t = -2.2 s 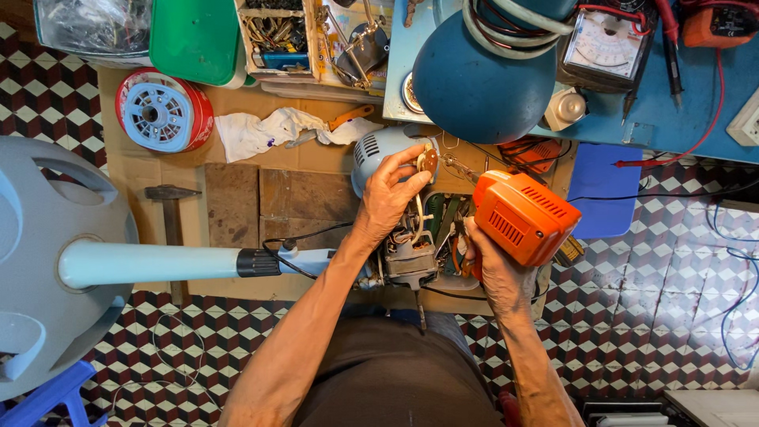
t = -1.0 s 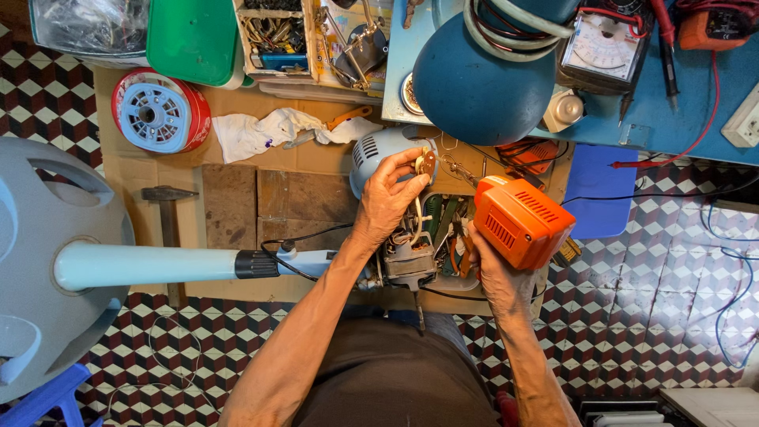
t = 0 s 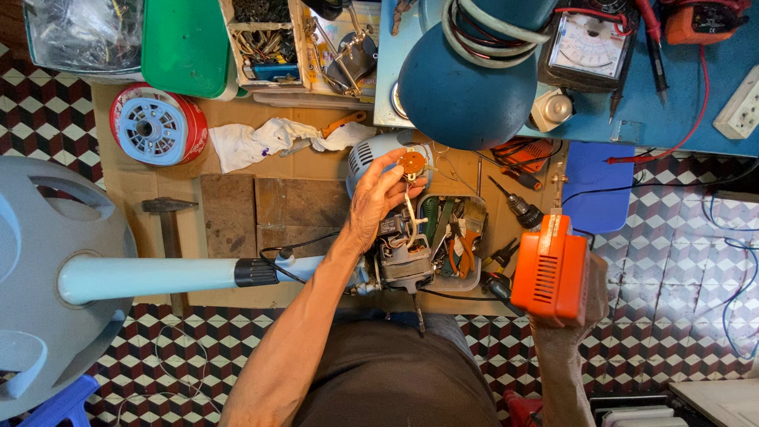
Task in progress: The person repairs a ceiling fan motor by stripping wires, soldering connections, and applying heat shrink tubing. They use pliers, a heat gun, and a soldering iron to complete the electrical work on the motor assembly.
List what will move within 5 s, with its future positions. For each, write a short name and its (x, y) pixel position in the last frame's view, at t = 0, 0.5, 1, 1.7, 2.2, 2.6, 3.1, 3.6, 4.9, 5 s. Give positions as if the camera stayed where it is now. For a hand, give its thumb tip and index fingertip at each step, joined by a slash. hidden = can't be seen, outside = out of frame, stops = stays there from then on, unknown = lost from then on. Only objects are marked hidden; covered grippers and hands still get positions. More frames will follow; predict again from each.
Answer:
orange soldering gun: (551, 273) (570, 264) (598, 284) outside outside outside (733, 109) (700, 185) stops
left hand: (396, 166)/(406, 153) (406, 168)/(411, 154) (410, 174)/(403, 157) (410, 170)/(407, 153) (406, 170)/(404, 155) (403, 177)/(399, 160) (396, 175)/(399, 157) (407, 173)/(402, 152) (390, 176)/(386, 156) (390, 174)/(387, 155)
right hand: (535, 264)/(559, 257) (528, 256)/(561, 246) (521, 286)/(544, 275) (748, 234)/outside (746, 154)/outside (712, 147)/outside (688, 134)/(753, 114) (450, 242)/(448, 236) (428, 276)/(430, 273) (435, 279)/(437, 276)

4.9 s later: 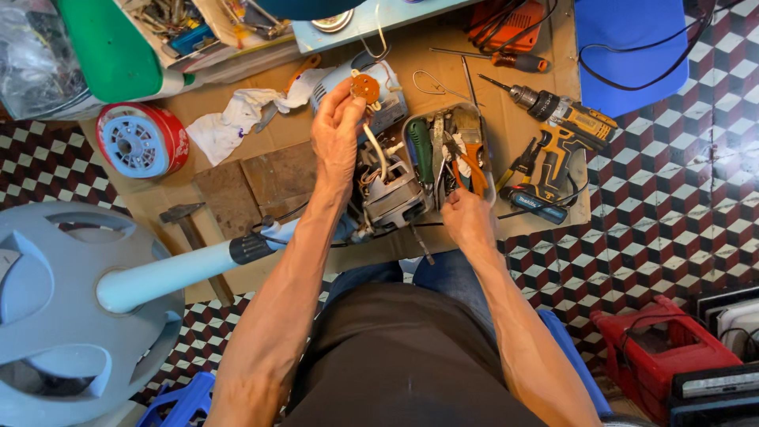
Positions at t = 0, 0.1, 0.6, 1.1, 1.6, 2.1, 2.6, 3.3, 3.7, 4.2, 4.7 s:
round brown rotary switch with cream wires: (364, 89) (366, 87) (369, 84) (367, 105) (353, 109) (367, 101) (372, 104) (374, 98) (385, 89) (400, 93) (412, 101)
left hand: (357, 100)/(352, 82) (358, 99)/(355, 82) (364, 91)/(362, 72) (317, 158)/(321, 142) (336, 176)/(328, 156) (349, 163)/(343, 140) (353, 163)/(345, 142) (353, 161)/(339, 138) (392, 129)/(405, 122) (385, 102)/(407, 114) (401, 124)/(413, 113)
right hand: (444, 203)/(448, 200) (451, 203)/(455, 200) (479, 243)/(483, 238) (448, 200)/(448, 193) (363, 134)/(377, 141) (384, 141)/(387, 144) (389, 143)/(390, 143) (392, 148)/(388, 143) (395, 148)/(387, 141) (399, 155)/(392, 146) (426, 154)/(417, 145)

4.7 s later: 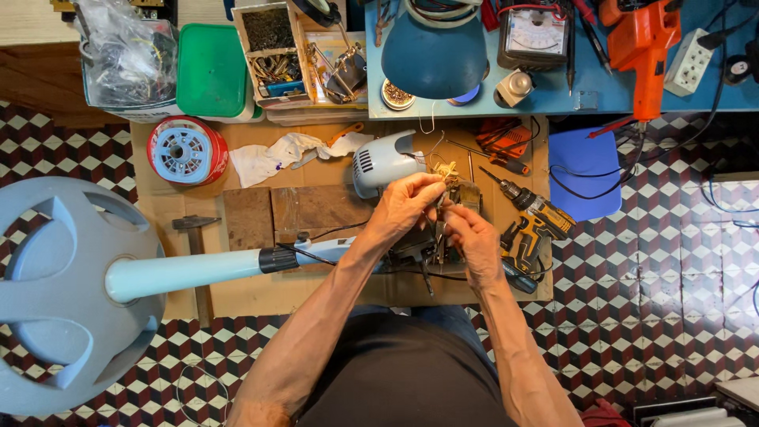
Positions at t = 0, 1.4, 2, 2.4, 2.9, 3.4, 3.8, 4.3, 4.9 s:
round brown rotary switch with cream wires: (447, 173) (451, 171) (455, 174) (437, 166) (431, 168) (429, 171) (431, 171) (437, 173) (439, 179)
left hand: (438, 186)/(445, 183) (440, 155)/(439, 137) (436, 152)/(436, 149) (426, 163)/(427, 153) (422, 165)/(423, 158) (422, 162)/(422, 160) (420, 161)/(426, 159) (429, 170)/(429, 170) (430, 173)/(431, 168)
right hand: (450, 213)/(441, 207) (462, 175)/(460, 163) (466, 160)/(458, 164) (438, 153)/(437, 142) (432, 158)/(435, 150) (430, 160)/(438, 159) (429, 160)/(434, 157) (441, 165)/(427, 146) (440, 167)/(443, 164)

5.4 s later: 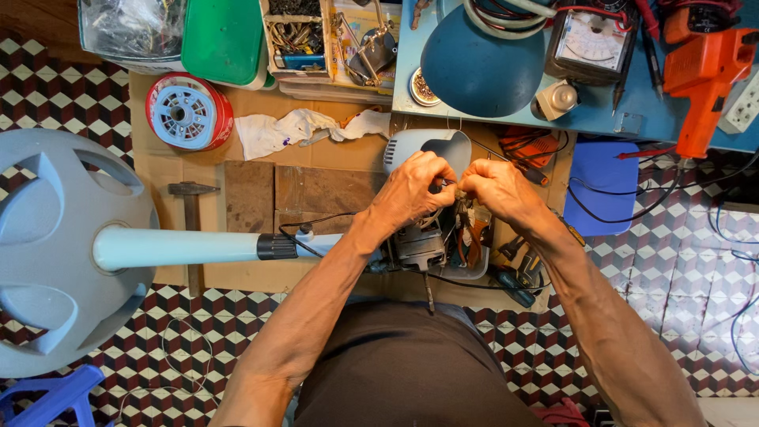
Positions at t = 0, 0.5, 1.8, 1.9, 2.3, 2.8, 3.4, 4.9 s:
right hand: (469, 182)/(467, 187) (464, 193)/(463, 174) (467, 185)/(468, 191) (470, 184)/(471, 188) (464, 188)/(465, 179) (473, 185)/(470, 180) (471, 198)/(463, 186) (468, 193)/(472, 178)

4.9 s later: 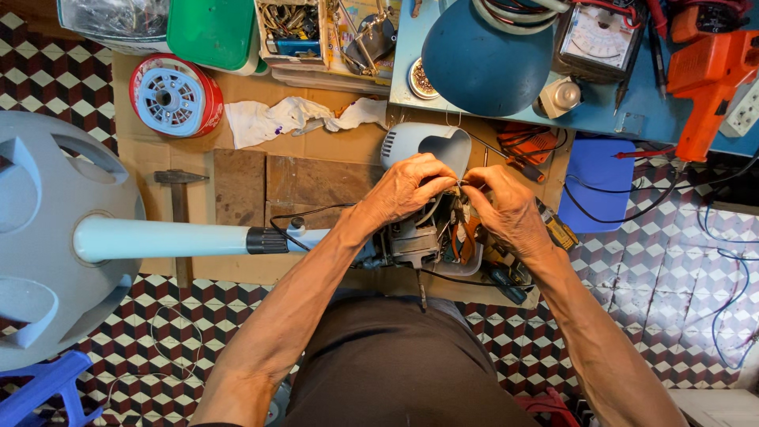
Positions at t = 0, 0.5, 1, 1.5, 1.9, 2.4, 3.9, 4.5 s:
right hand: (467, 191)/(472, 176) (481, 173)/(470, 174) (477, 180)/(480, 172) (478, 184)/(484, 177) (478, 184)/(487, 172) (475, 182)/(483, 178) (530, 165)/(535, 169) (486, 186)/(484, 173)

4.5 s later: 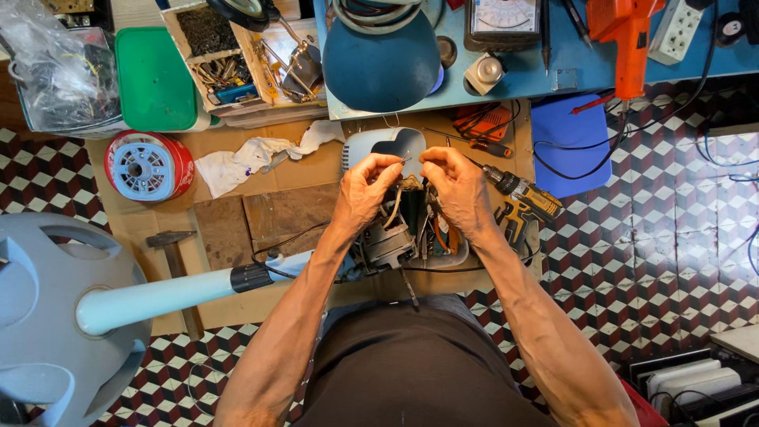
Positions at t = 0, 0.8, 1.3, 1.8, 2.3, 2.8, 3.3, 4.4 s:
orange-handled pliers: (442, 228) (442, 228) (445, 209) (434, 208) (409, 190) (409, 190) (408, 184) (453, 219)
tiny component with thin wire leads: (408, 157) (393, 151) (394, 155) (393, 155) (392, 159) (394, 159) (394, 161) hidden
right hand: (427, 167)/(425, 156) (435, 230)/(443, 216) (438, 237)/(446, 229) (434, 202)/(429, 212) (410, 191)/(407, 200) (409, 187)/(406, 198) (405, 186)/(413, 207) (446, 216)/(453, 221)

